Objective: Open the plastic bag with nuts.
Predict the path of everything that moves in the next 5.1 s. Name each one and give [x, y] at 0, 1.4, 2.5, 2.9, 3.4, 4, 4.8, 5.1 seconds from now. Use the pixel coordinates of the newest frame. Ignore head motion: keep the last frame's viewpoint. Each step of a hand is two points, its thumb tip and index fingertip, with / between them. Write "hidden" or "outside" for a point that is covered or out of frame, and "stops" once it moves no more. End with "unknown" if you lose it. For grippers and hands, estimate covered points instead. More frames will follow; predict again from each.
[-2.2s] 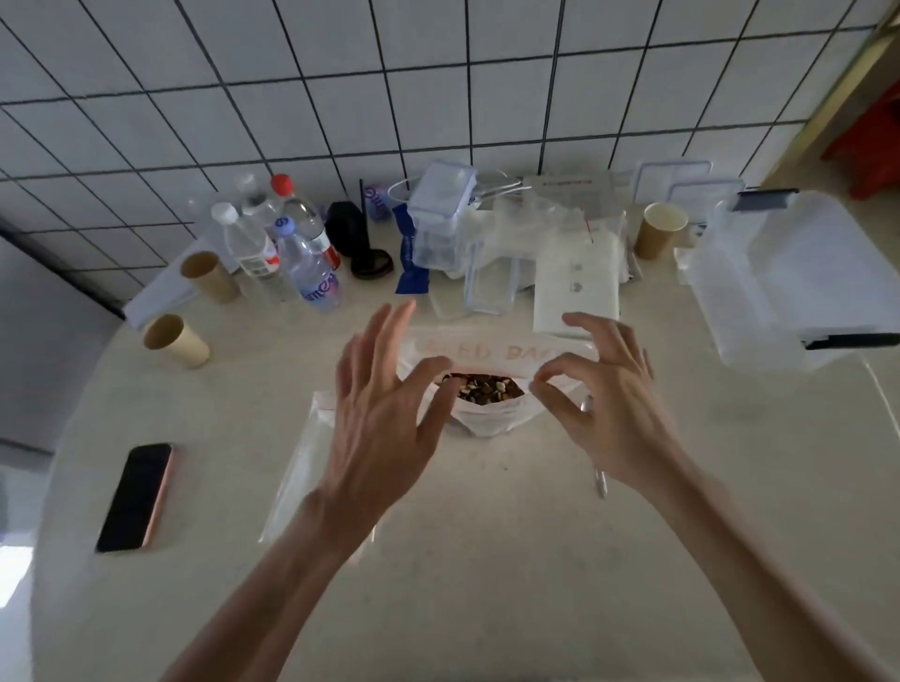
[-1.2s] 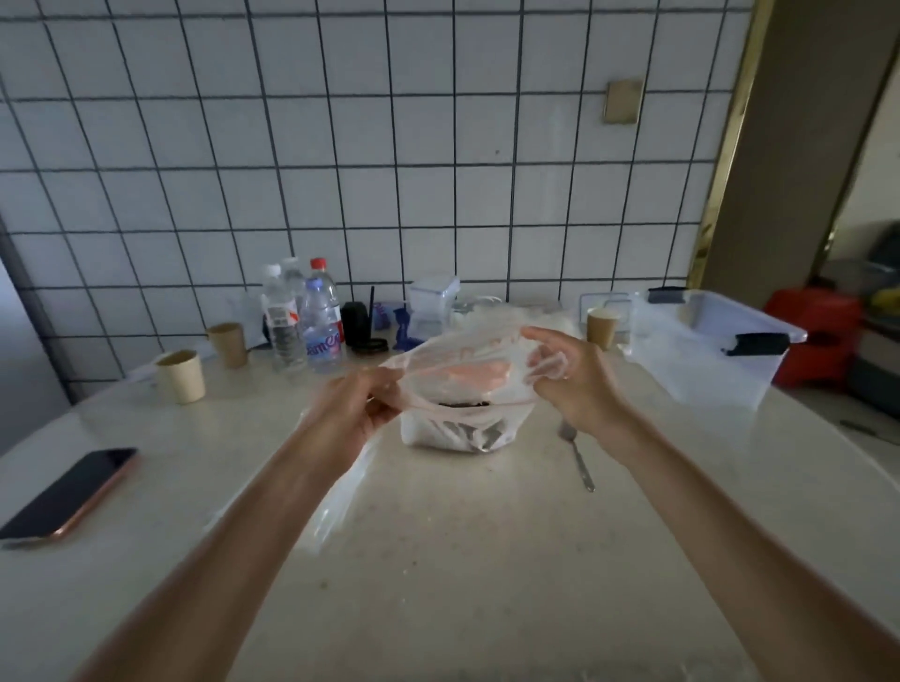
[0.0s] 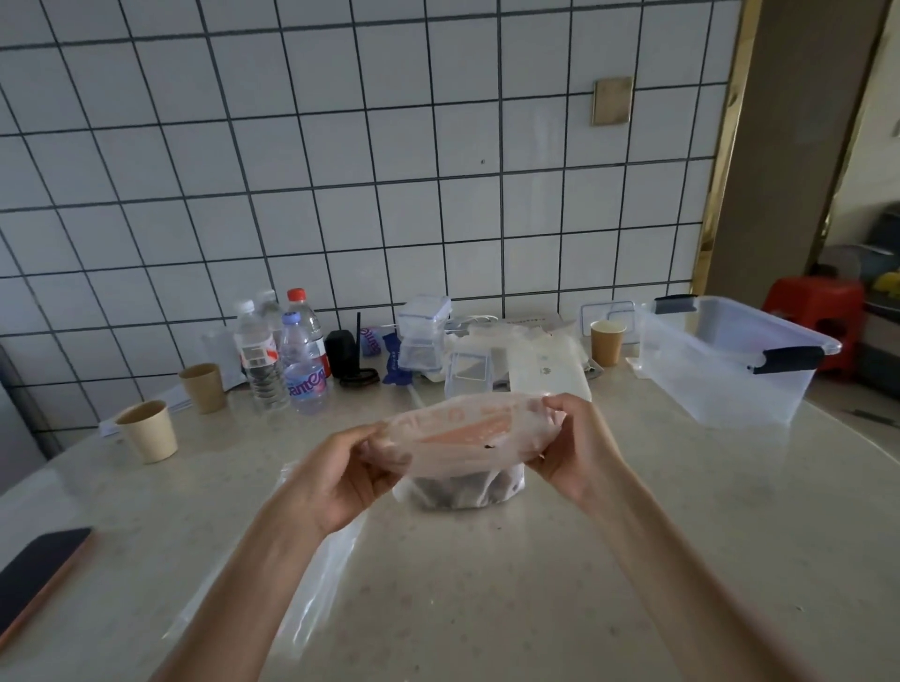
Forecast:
large plastic bag of nuts: [464, 450] [464, 457] [462, 462] [460, 465] [456, 461] [459, 456] [458, 464] [459, 476]
left hand: [393, 429]/[408, 431] [387, 438]/[403, 425] [424, 424]/[432, 438] [401, 406]/[402, 440] [409, 455]/[410, 472] [405, 459]/[416, 452] [387, 444]/[402, 448] [389, 458]/[404, 457]
right hand: [533, 406]/[521, 404] [533, 430]/[528, 417] [500, 418]/[492, 426] [504, 406]/[506, 421] [491, 450]/[506, 463] [517, 462]/[506, 452] [512, 425]/[503, 450] [521, 435]/[511, 448]

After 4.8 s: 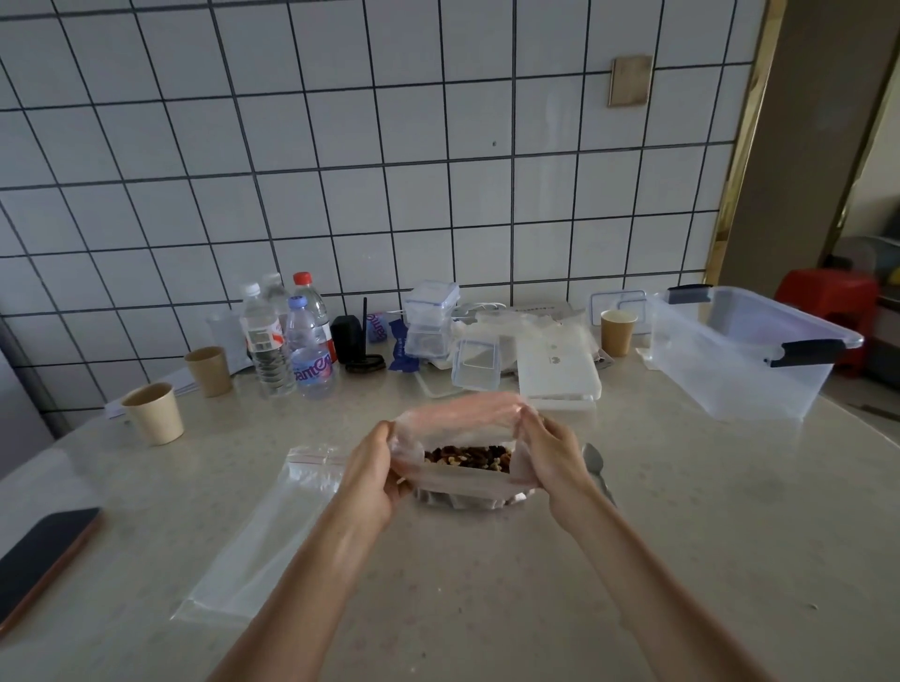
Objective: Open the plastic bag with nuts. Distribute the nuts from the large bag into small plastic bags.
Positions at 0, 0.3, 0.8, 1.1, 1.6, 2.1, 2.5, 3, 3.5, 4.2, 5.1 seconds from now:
large plastic bag of nuts: [467, 453] [466, 465] [475, 468] [474, 468] [471, 489] [470, 480] [474, 482] [475, 502] [472, 472] [471, 469] [472, 451]
small clear zip bag: [270, 534] [270, 534] [270, 534] [270, 534] [270, 534] [270, 534] [270, 534] [270, 534] [270, 534] [270, 534] [289, 539]
left hand: [395, 432]/[410, 436] [396, 445]/[412, 444] [415, 428]/[407, 454] [402, 450]/[418, 451] [425, 437]/[423, 457] [425, 431]/[429, 448] [431, 437]/[409, 420] [455, 524]/[430, 458] [445, 501]/[426, 431] [435, 465]/[422, 434] [243, 511]/[243, 519]
right hand: [522, 415]/[513, 440] [530, 425]/[520, 437] [528, 475]/[527, 480] [538, 472]/[579, 439] [507, 451]/[522, 440] [521, 431]/[515, 452] [528, 430]/[546, 429] [527, 517]/[512, 473] [511, 493]/[511, 425] [515, 447]/[510, 428] [477, 555]/[473, 556]

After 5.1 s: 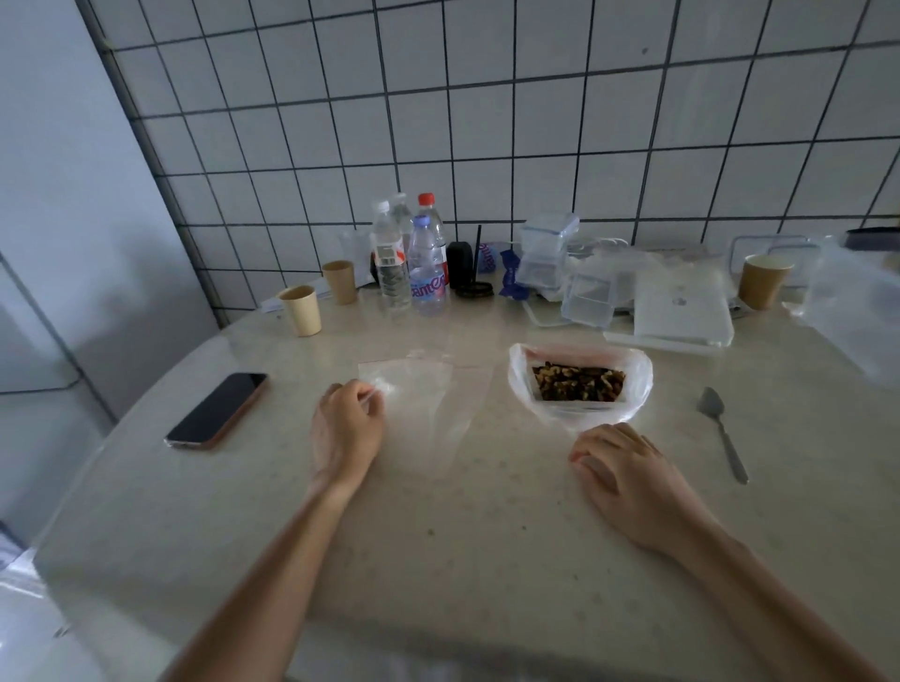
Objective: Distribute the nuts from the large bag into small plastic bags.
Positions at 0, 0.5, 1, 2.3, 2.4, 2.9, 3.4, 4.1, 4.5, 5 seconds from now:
small clear zip bag: [422, 408] [497, 395] [605, 418] [629, 419] [641, 413] [636, 382] [624, 390] [659, 358] [646, 368] [634, 349]
left hand: [375, 391]/[373, 398] [464, 360]/[464, 364] [554, 417]/[540, 343] [545, 364]/[550, 366] [536, 355]/[539, 362] [564, 336]/[547, 340] [553, 354]/[564, 354] [557, 365]/[589, 368] [607, 413]/[595, 381] [557, 370]/[540, 370]
right hand: [579, 462]/[574, 463] [552, 397]/[567, 370] [627, 334]/[619, 394] [632, 364]/[623, 381] [645, 362]/[638, 381] [671, 377]/[653, 385] [652, 372]/[628, 376] [669, 379]/[638, 372] [629, 400]/[622, 395] [654, 378]/[664, 386]

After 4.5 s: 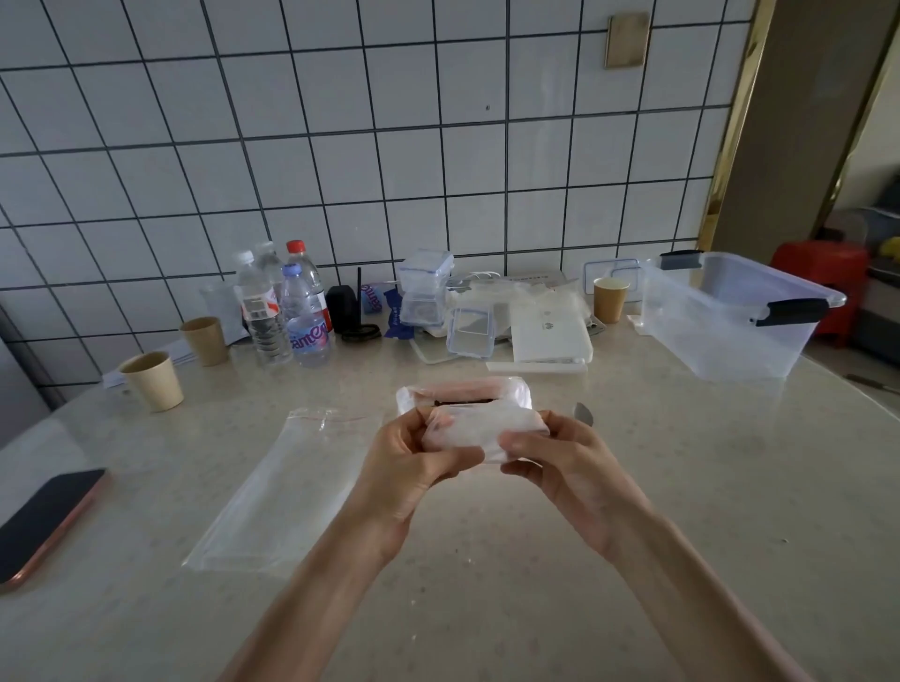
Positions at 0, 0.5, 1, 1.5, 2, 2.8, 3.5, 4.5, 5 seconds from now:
small clear zip bag: [481, 430] [475, 409] [477, 425] [469, 437] [481, 445] [475, 455] [480, 457] [478, 481] [490, 482]
left hand: [484, 454]/[472, 422] [436, 416]/[418, 419] [436, 438]/[451, 433] [439, 434]/[459, 433] [451, 440]/[466, 432] [441, 445]/[446, 437] [449, 454]/[464, 451] [463, 475]/[448, 469] [461, 459]/[463, 465]
right hand: [501, 438]/[497, 432] [524, 409]/[534, 414] [517, 438]/[519, 433] [519, 431]/[514, 439] [515, 427]/[508, 427] [507, 445]/[507, 440] [523, 443]/[506, 446] [506, 474]/[504, 470] [527, 459]/[528, 461]

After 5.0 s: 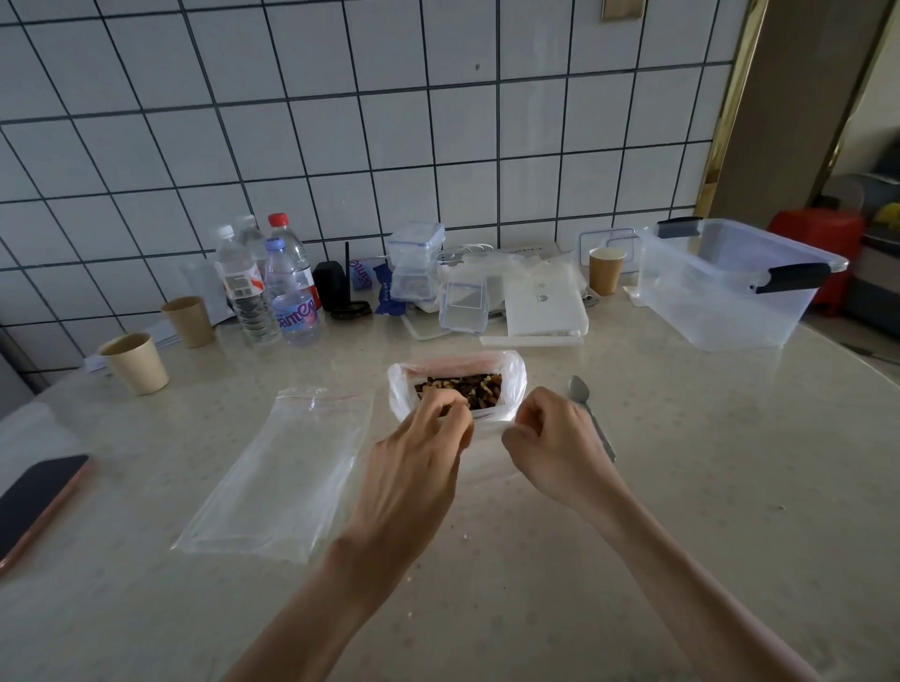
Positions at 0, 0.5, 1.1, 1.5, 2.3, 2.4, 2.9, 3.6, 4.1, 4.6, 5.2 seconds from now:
small clear zip bag: [485, 457] [481, 476] [479, 485] [478, 476] stops
metal spoon: [591, 413] [591, 413] [591, 413] [591, 413] [592, 406] [586, 405] [538, 355] [496, 348] [487, 375] [490, 388] [494, 388]
left hand: [455, 435]/[457, 441] [467, 461]/[484, 452] [476, 507]/[462, 476] [462, 486]/[459, 467] [419, 409]/[412, 401] [416, 403]/[402, 386] [427, 387]/[416, 377] [418, 385]/[407, 367] [429, 391]/[424, 362] [431, 397]/[426, 378] [460, 451]/[439, 436]
right hand: [523, 433]/[524, 435] [511, 445]/[472, 457] [499, 478]/[490, 472] [499, 477]/[495, 473] [601, 428]/[608, 437] [597, 429]/[608, 436] [572, 373]/[570, 380] [533, 338]/[526, 357] [517, 372]/[499, 391] [527, 371]/[513, 381] [535, 359]/[523, 372]

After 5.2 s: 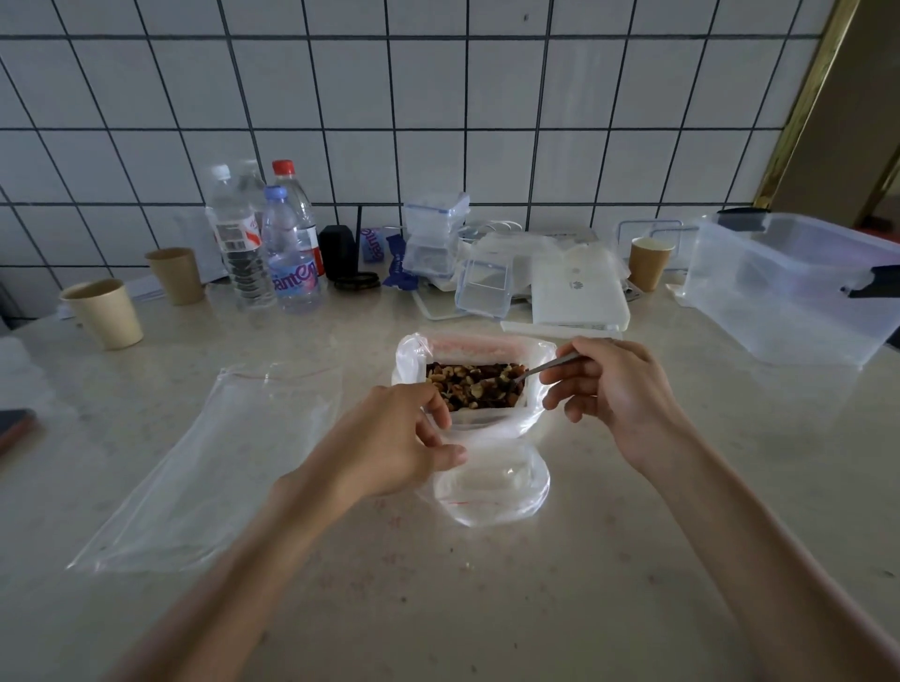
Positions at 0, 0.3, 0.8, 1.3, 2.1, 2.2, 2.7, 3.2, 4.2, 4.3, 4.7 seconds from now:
small clear zip bag: [491, 484] [488, 465] [488, 475] [490, 472] [490, 472] [490, 472] [490, 472] [491, 466] [493, 474] stops
metal spoon: [537, 370] [532, 412] [533, 384] [552, 375] [522, 389] [517, 390] [526, 372] [523, 408] [545, 375] [542, 381] [523, 389]
left hand: [469, 452]/[445, 431] [460, 439]/[453, 437] [465, 428]/[455, 434] [431, 384]/[407, 410] [442, 390]/[422, 369] [442, 389]/[424, 368] [448, 393]/[411, 417] [459, 430]/[454, 438] [433, 378]/[407, 418] [436, 386]/[414, 415] [437, 391]/[429, 385]
right hand: [572, 348]/[556, 362] [550, 359]/[546, 390] [571, 336]/[554, 362] [577, 347]/[565, 369] [546, 374]/[530, 389] [545, 374]/[525, 390] [572, 351]/[550, 365] [543, 356]/[533, 387] [578, 346]/[562, 363] [570, 350]/[558, 370] [538, 375]/[523, 390]

